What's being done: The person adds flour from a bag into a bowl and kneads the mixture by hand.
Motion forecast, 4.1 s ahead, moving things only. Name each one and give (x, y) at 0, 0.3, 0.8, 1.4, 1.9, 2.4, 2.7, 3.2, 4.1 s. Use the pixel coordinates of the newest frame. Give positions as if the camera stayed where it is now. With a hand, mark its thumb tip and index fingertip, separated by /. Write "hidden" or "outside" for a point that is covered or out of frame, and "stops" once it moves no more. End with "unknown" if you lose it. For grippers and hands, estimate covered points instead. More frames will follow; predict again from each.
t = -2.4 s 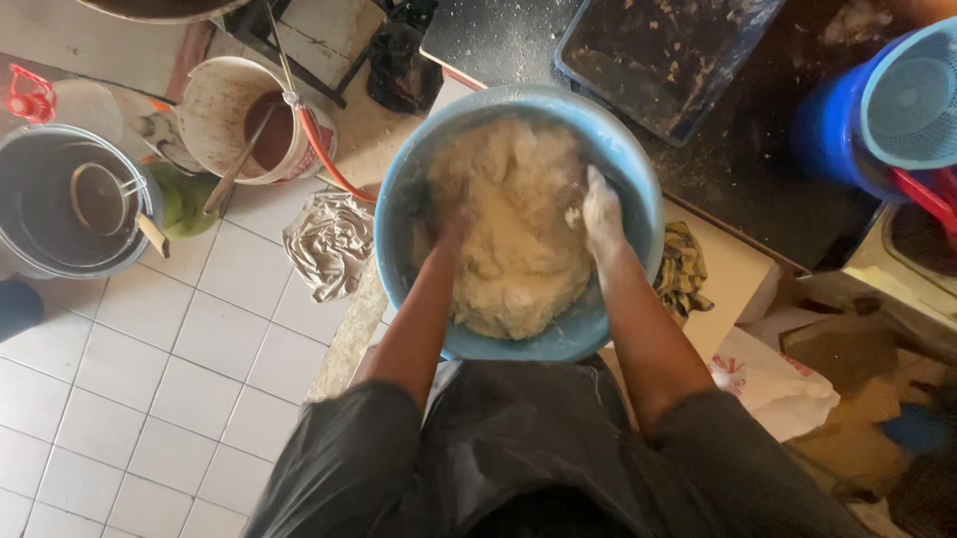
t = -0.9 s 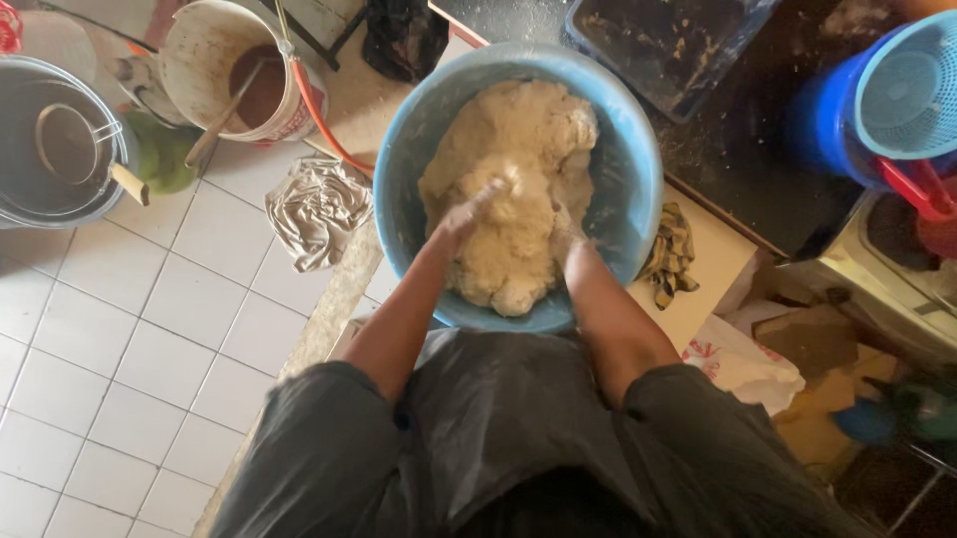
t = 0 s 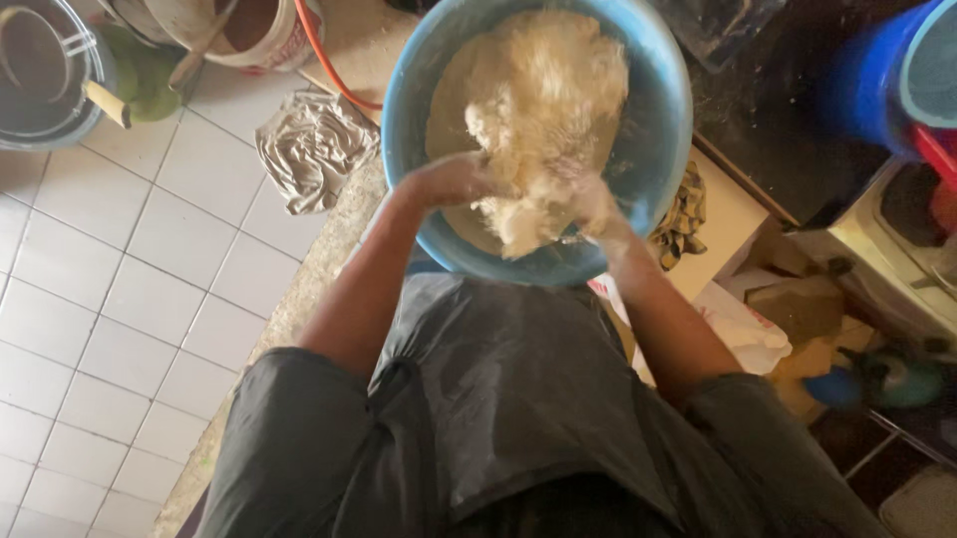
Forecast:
pale flour dough mixture: (531, 127) (519, 127) (526, 124) (526, 126) (519, 135) (516, 137) (518, 132) (512, 141) (516, 134)
left hand: (513, 185)/(486, 180) (512, 147)/(476, 140) (494, 135)/(472, 142) (493, 157)/(467, 130) (500, 155)/(496, 137) (462, 73)/(449, 94) (508, 114)/(505, 113) (482, 89)/(471, 67) (518, 61)/(499, 61)
right hand: (578, 149)/(552, 147) (540, 142)/(518, 150) (610, 140)/(574, 151) (585, 172)/(552, 183) (536, 150)/(511, 155) (611, 101)/(572, 104) (568, 117)/(524, 118) (602, 83)/(572, 88) (570, 91)/(540, 89)

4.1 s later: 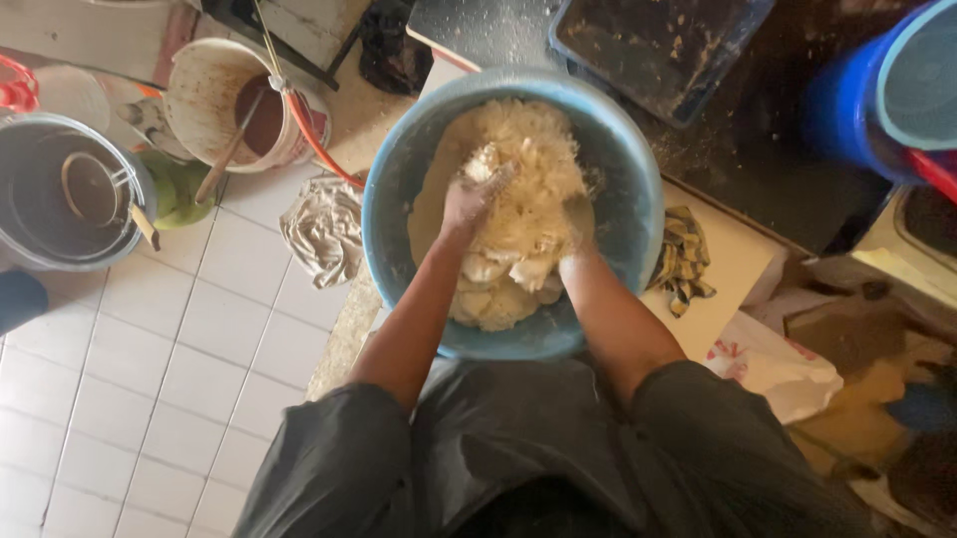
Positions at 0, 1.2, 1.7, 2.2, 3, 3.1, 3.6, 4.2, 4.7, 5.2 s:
pale flour dough mixture: (505, 212) (500, 219) (500, 226) (502, 237) (512, 207) (508, 207) (510, 195) (501, 196) (506, 202) (500, 195)
left hand: (494, 155)/(482, 153) (469, 156)/(455, 163) (445, 167)/(432, 177) (481, 183)/(444, 191) (489, 225)/(470, 223) (493, 222)/(481, 219) (471, 227)/(461, 220) (491, 251)/(482, 236) (486, 227)/(496, 217) (483, 209)/(485, 206)
right hand: (549, 169)/(522, 169) (540, 156)/(522, 163) (581, 168)/(578, 175) (563, 180)/(545, 185) (575, 213)/(573, 222) (542, 202)/(525, 218) (596, 197)/(600, 195) (586, 211)/(561, 203) (543, 223)/(525, 210) (523, 207)/(504, 214)

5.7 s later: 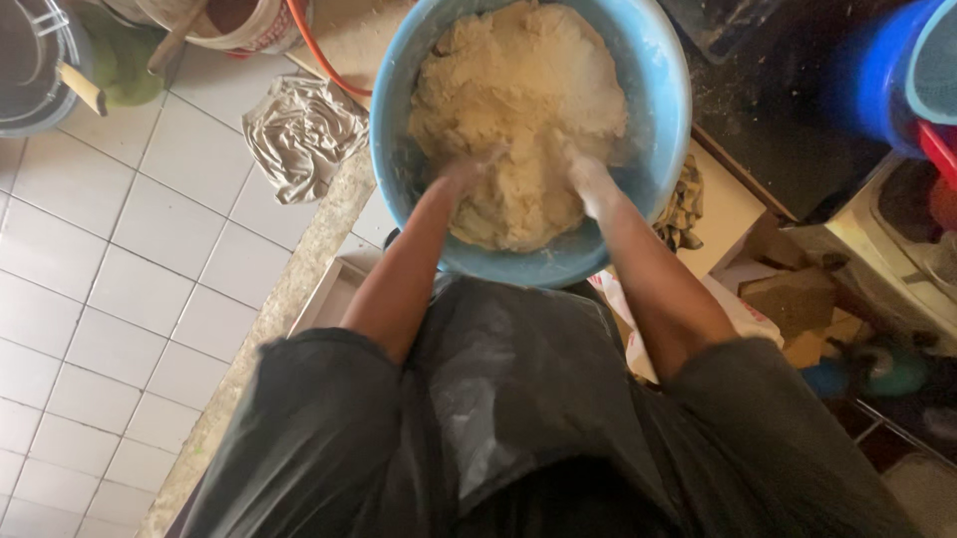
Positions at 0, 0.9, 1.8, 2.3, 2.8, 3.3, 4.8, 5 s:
pale flour dough mixture: (517, 123) (507, 139) (511, 142) (509, 165) (510, 162) (517, 164) (526, 129) (512, 129)
left hand: (509, 145)/(476, 137) (452, 83)/(417, 75) (497, 88)/(478, 85) (459, 87)/(436, 94) (464, 109)/(447, 119) (510, 107)/(487, 130) (471, 139)/(459, 139) (493, 146)/(473, 145)
right hand: (568, 137)/(552, 149) (592, 95)/(584, 100) (554, 84)/(532, 83) (594, 104)/(587, 107) (564, 133)/(541, 131) (550, 129)/(522, 127) (640, 154)/(645, 105) (556, 119)/(537, 138)

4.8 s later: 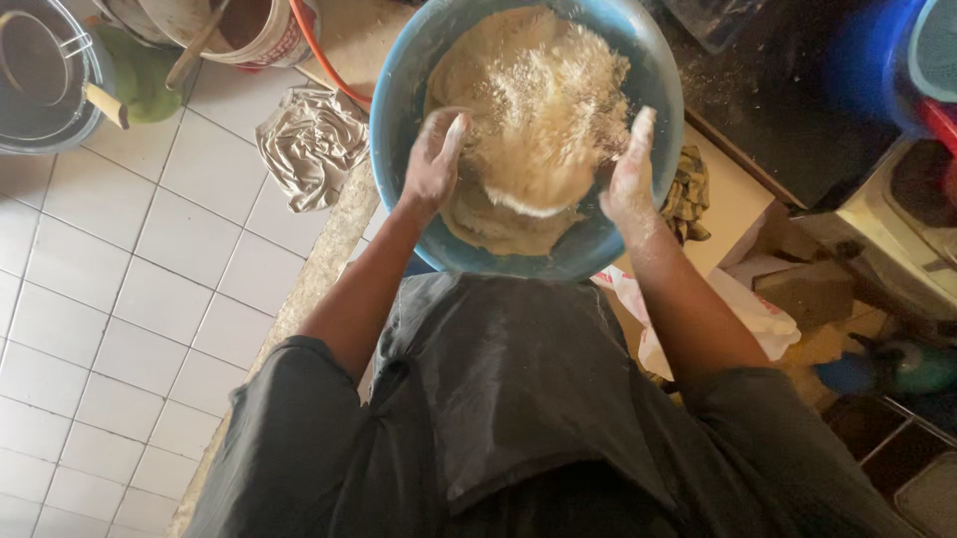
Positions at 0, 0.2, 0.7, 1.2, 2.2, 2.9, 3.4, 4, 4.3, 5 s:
pale flour dough mixture: (526, 127) (514, 128) (519, 128) (515, 128) (512, 129) (513, 127) (510, 144) (512, 149) (510, 166) (507, 165)
left hand: (473, 139)/(461, 139) (495, 145)/(476, 145) (476, 149)/(451, 132) (482, 148)/(484, 121) (490, 145)/(471, 144) (455, 116)/(397, 120) (495, 153)/(483, 138) (492, 91)/(479, 90) (475, 119)/(454, 141) (479, 122)/(455, 124)
right hand: (638, 147)/(642, 100) (557, 116)/(538, 137) (598, 141)/(576, 135) (570, 129)/(538, 120) (549, 141)/(520, 160) (584, 121)/(590, 122) (548, 126)/(511, 139) (555, 90)/(522, 96) (563, 117)/(528, 120) (549, 125)/(514, 130)

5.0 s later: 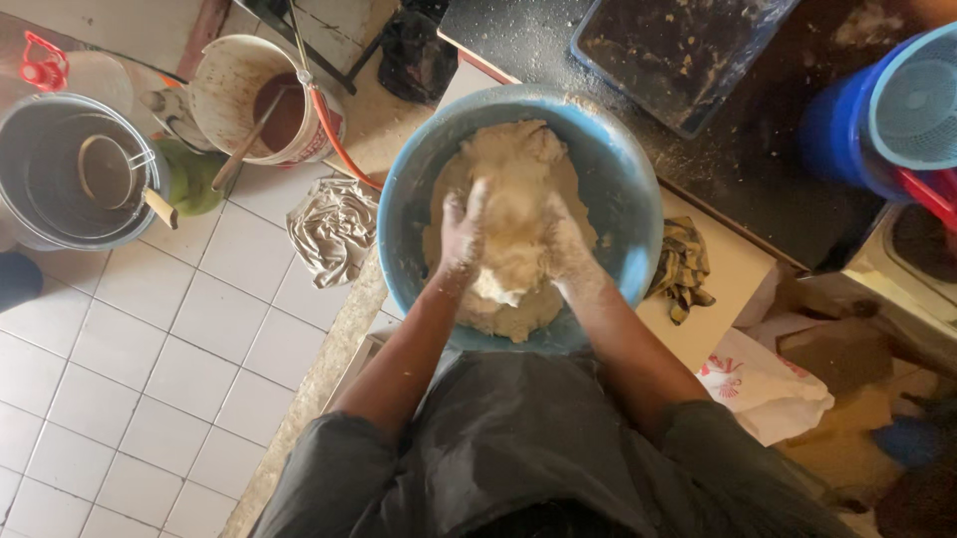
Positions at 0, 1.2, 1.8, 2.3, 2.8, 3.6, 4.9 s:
pale flour dough mixture: (510, 227) (513, 214) (509, 204) (510, 185) (513, 190) (519, 181) (531, 219)
left hand: (482, 191)/(461, 191) (504, 181)/(498, 178) (500, 204)/(478, 192) (501, 203)/(455, 195) (488, 213)/(474, 204) (505, 206)/(487, 195) (673, 285)/(662, 224)
right hand: (547, 190)/(515, 196) (539, 178)/(512, 183) (539, 184)/(508, 191) (552, 184)/(525, 198) (613, 211)/(574, 205) (578, 189)/(545, 206) (572, 291)/(551, 265)

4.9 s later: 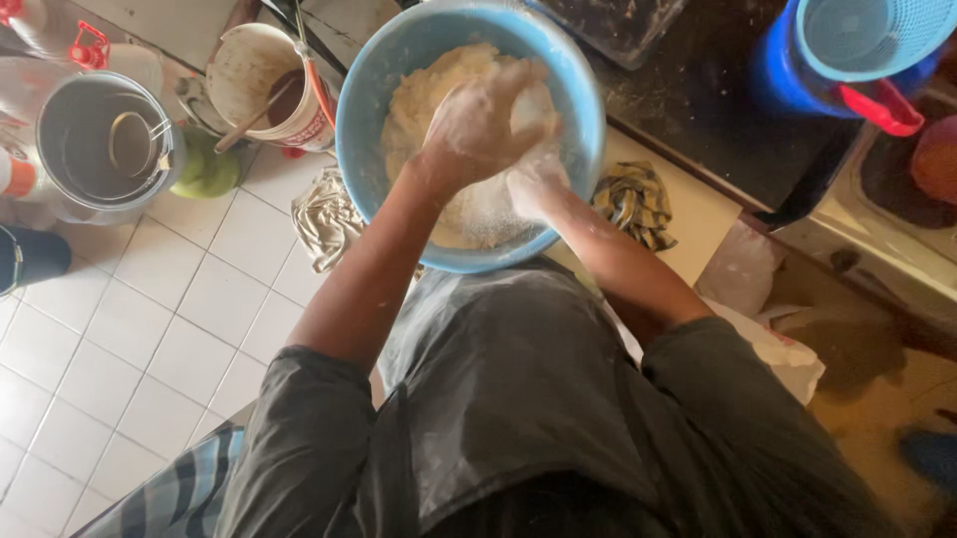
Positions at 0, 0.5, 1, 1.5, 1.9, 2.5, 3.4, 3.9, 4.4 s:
dark blue rectangular tray: (616, 18) (616, 18) (616, 18) (616, 18) outside outside (439, 105) outside (643, 16)
left hand: (535, 133)/(526, 88) (449, 128)/(463, 114) (454, 108)/(473, 118) (420, 133)/(415, 134) (430, 175)/(418, 188) (400, 208)/(406, 161) (398, 226)/(400, 195) (418, 216)/(403, 194) (405, 213)/(381, 187)
right hand: (469, 168)/(458, 155) (492, 102)/(503, 76) (462, 120)/(457, 122) (539, 108)/(555, 96) (635, 17)/(671, 26) (702, 15)/(718, 8) (572, 63)/(568, 65) (702, 47)/(719, 35) (611, 89)/(617, 77)

